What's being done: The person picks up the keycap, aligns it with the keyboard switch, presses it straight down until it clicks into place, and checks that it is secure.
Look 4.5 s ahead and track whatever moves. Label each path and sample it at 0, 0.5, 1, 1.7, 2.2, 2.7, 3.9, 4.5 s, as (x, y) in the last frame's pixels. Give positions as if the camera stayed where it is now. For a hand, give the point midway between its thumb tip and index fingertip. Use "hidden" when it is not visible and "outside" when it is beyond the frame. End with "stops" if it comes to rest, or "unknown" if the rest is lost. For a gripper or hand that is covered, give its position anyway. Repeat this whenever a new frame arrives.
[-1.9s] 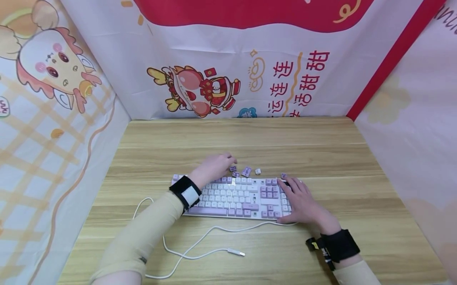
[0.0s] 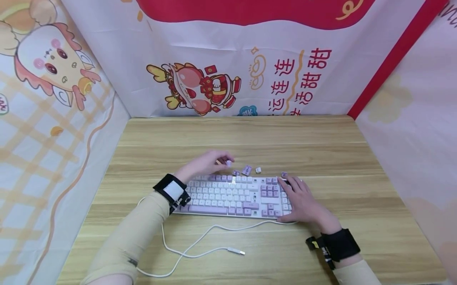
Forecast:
small purple keycap: (228, 163) (226, 164) (211, 164) (179, 183) (169, 200) (168, 207) stops
left hand: (228, 164) (224, 165) (211, 165) (180, 184) (167, 200) (167, 208) (168, 207) (166, 204)

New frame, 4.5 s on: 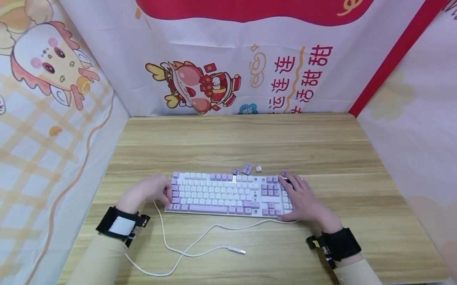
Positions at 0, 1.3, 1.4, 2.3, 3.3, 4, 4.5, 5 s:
left hand: (167, 203) (195, 185) (200, 185) (238, 171) (237, 169) (237, 171) (237, 165) (236, 167)

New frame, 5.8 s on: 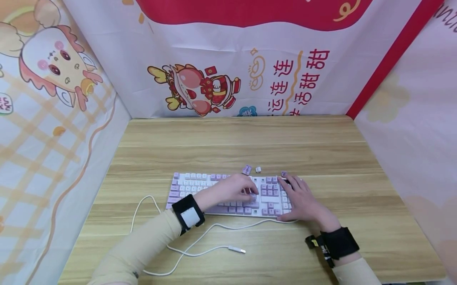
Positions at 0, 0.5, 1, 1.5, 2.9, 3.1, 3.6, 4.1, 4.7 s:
small purple keycap: (253, 196) (256, 207) (256, 209) hidden (256, 211) stops
left hand: (252, 196) (254, 207) (254, 211) (254, 212) (256, 211) (256, 211) (254, 210) stops

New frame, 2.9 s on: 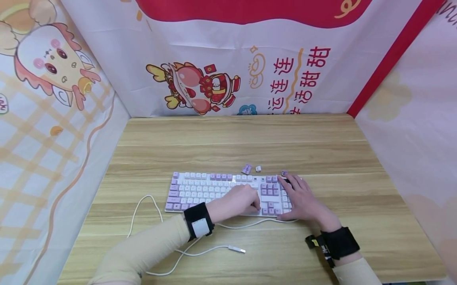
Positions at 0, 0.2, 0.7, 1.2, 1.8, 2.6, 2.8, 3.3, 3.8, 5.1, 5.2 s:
left hand: (256, 211) (256, 211) (254, 210) (251, 208) (251, 208) (250, 202) (248, 196) (245, 175) (248, 165) (245, 165) (244, 164)

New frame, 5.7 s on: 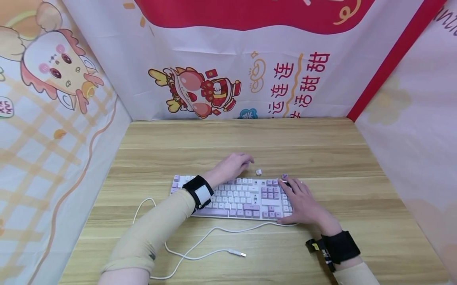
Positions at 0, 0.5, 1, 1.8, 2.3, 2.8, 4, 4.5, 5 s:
large purple Enter keycap: (246, 165) (245, 165) (244, 166) (249, 170) (255, 188) (255, 196) stops
left hand: (248, 163) (245, 167) (244, 167) (249, 171) (255, 188) (255, 198) (255, 200) (256, 197) (256, 196)

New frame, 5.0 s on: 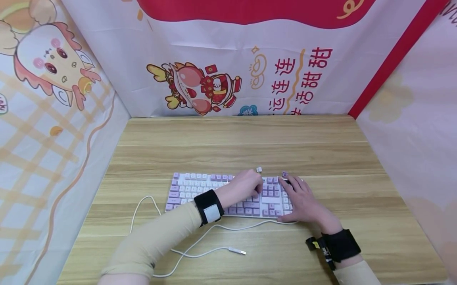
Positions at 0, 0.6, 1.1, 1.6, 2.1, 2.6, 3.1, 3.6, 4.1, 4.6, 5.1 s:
left hand: (256, 194) (253, 194) (252, 194) (254, 194) (252, 192) (251, 175) (256, 169) stops

